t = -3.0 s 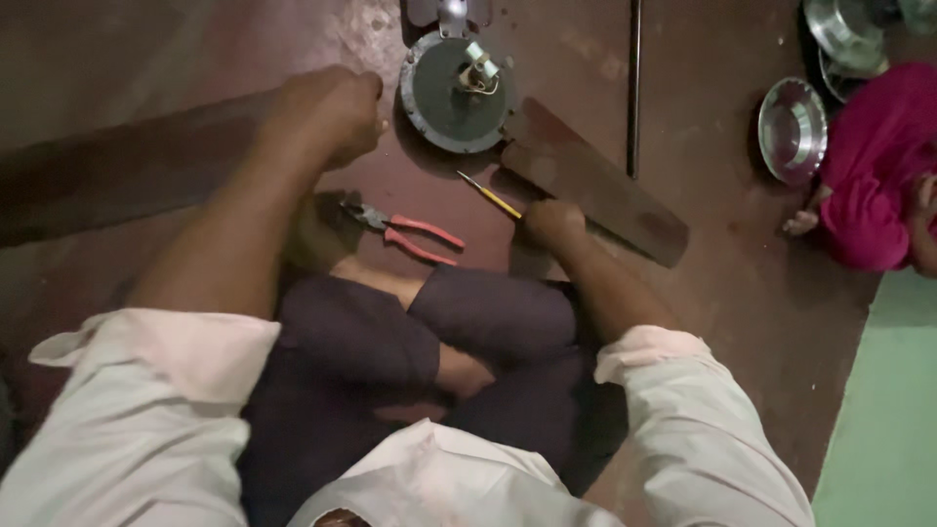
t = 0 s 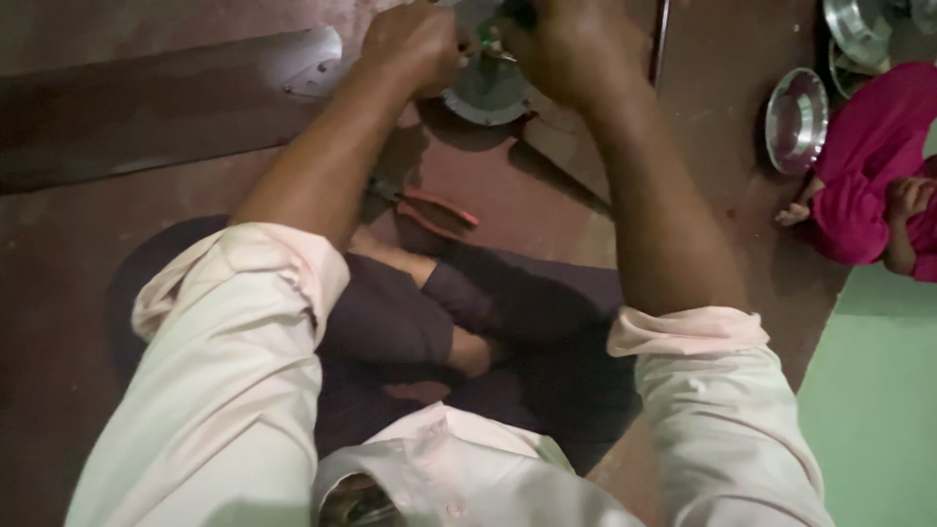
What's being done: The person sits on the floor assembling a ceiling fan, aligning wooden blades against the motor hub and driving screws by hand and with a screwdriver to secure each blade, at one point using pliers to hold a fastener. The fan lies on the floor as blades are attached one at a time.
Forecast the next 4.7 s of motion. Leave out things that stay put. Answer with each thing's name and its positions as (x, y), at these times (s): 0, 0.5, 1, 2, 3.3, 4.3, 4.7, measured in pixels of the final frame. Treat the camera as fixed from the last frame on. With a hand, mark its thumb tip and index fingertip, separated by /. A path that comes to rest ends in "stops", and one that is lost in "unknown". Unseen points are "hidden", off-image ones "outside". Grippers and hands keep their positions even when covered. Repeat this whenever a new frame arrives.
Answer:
yellow screwdriver with green handle: hidden hidden hidden (503, 10) (490, 5) (490, 45) (500, 55)

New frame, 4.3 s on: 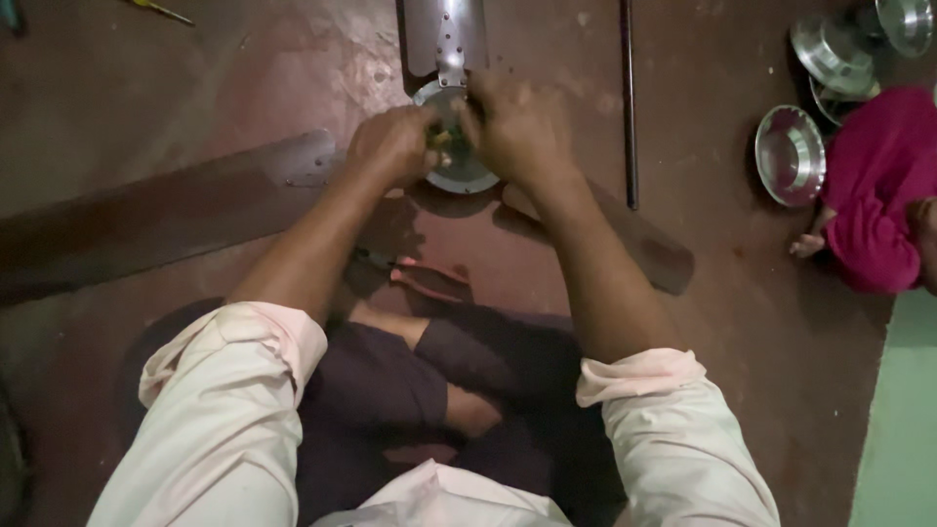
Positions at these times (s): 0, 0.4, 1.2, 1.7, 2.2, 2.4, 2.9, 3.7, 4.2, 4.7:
yellow screwdriver with green handle: (448, 138) (458, 144) (489, 264) stops
left hand: (438, 155)/(433, 135) (442, 157)/(436, 143) (417, 145)/(412, 147) (411, 144)/(406, 152) (409, 144)/(402, 152) (411, 143)/(404, 135) (430, 158)/(417, 164) (432, 165)/(425, 163) (433, 170)/(418, 162) (426, 161)/(418, 169)
right hand: (455, 110)/(470, 83) (471, 127)/(481, 108) (517, 260)/(527, 256) (489, 256)/(505, 241) (488, 252)/(500, 233) (489, 250)/(501, 229) (488, 241)/(500, 224) (489, 241)/(499, 220) (480, 243)/(489, 222) (481, 243)/(490, 223)

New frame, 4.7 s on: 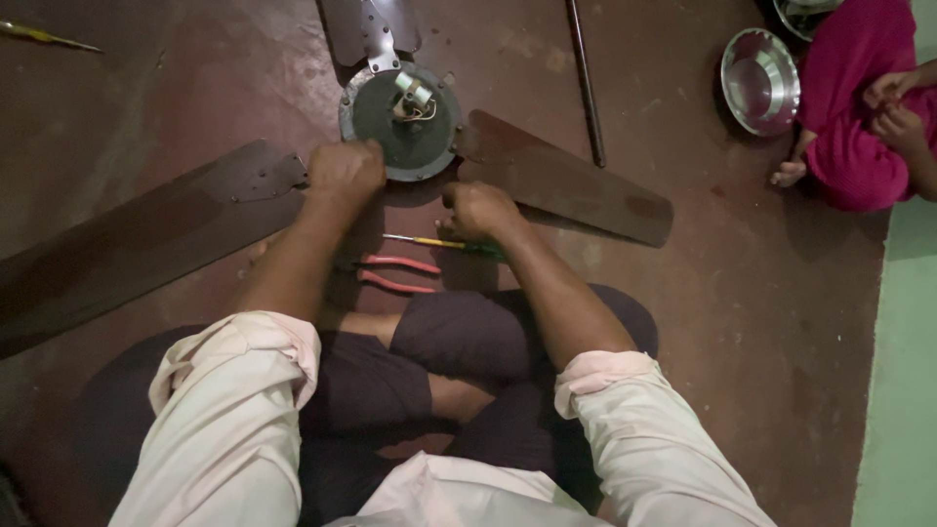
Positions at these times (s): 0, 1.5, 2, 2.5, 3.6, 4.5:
loose brown fan blade: (135, 243) (135, 243) (135, 243) (135, 243) (135, 243) (115, 253)
left hand: (373, 149)/(368, 159) (374, 155)/(370, 151) (376, 157)/(373, 149) (375, 152)/(368, 157) (446, 171)/(440, 161) (199, 213)/(174, 167)
right hand: (442, 225)/(449, 202) (446, 226)/(451, 202) (443, 225)/(450, 201) (445, 227)/(451, 202) (459, 144)/(427, 173) (430, 230)/(447, 221)

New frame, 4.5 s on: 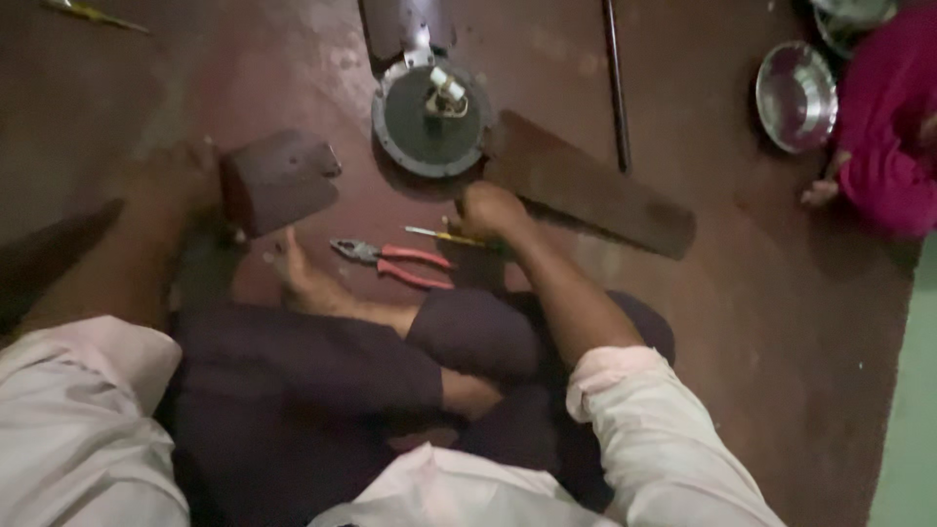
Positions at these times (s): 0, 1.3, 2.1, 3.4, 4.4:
loose brown fan blade: (146, 227) (153, 214) (189, 203) (200, 196) (202, 203)
left hand: (228, 194)/(206, 148) (252, 219)/(222, 116) (275, 230)/(271, 123) (289, 224)/(283, 129) (359, 141)/(366, 168)
right hand: (449, 225)/(466, 217) (450, 225)/(471, 211) (441, 148)/(440, 186) (414, 197)/(407, 199) (418, 196)/(419, 190)

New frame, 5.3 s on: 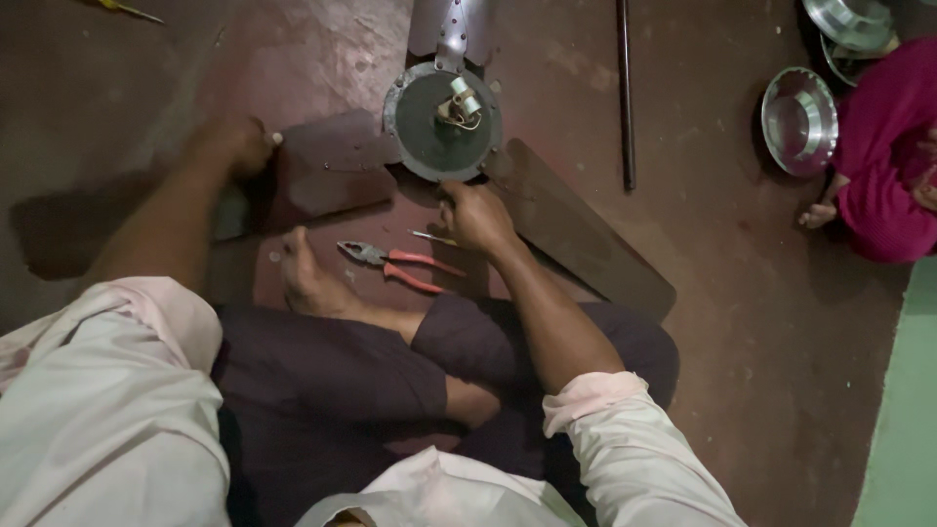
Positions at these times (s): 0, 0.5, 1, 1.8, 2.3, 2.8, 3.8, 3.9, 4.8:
loose brown fan blade: (205, 187) (167, 200) (176, 199) (185, 211) stops
left hand: (282, 135)/(262, 135) (266, 137)/(219, 125) (278, 128)/(237, 124) (291, 137)/(254, 134) stops
right hand: (445, 207)/(442, 194) (444, 209)/(446, 199) (442, 214)/(445, 201) (426, 169)/(431, 152) (406, 152)/(404, 139) (400, 146)/(400, 143) (397, 149)/(407, 139) (407, 148)/(411, 136) (425, 157)/(420, 140)

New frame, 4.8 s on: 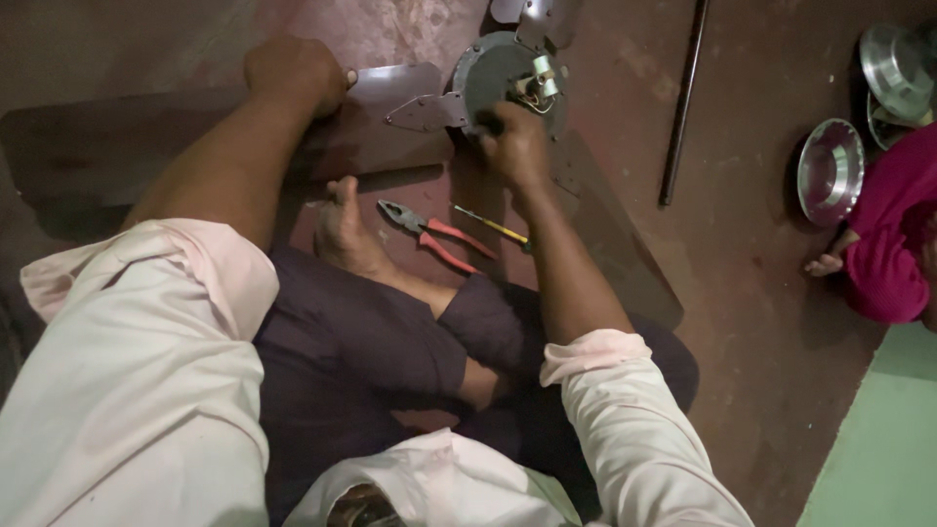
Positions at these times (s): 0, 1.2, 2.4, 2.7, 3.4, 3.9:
loose brown fan blade: (224, 138) (223, 134) (247, 133) (256, 136) (267, 136) (243, 132)
left hand: (353, 80)/(313, 71) (351, 77)/(315, 69) (351, 79)/(321, 74) (414, 67)/(390, 92) (469, 97)/(466, 131) (356, 93)/(333, 65)
right hand: (484, 132)/(484, 113) (460, 114)/(462, 111) (461, 106)/(466, 103) (446, 129)/(458, 105) (449, 158)/(449, 139) (506, 104)/(509, 88)

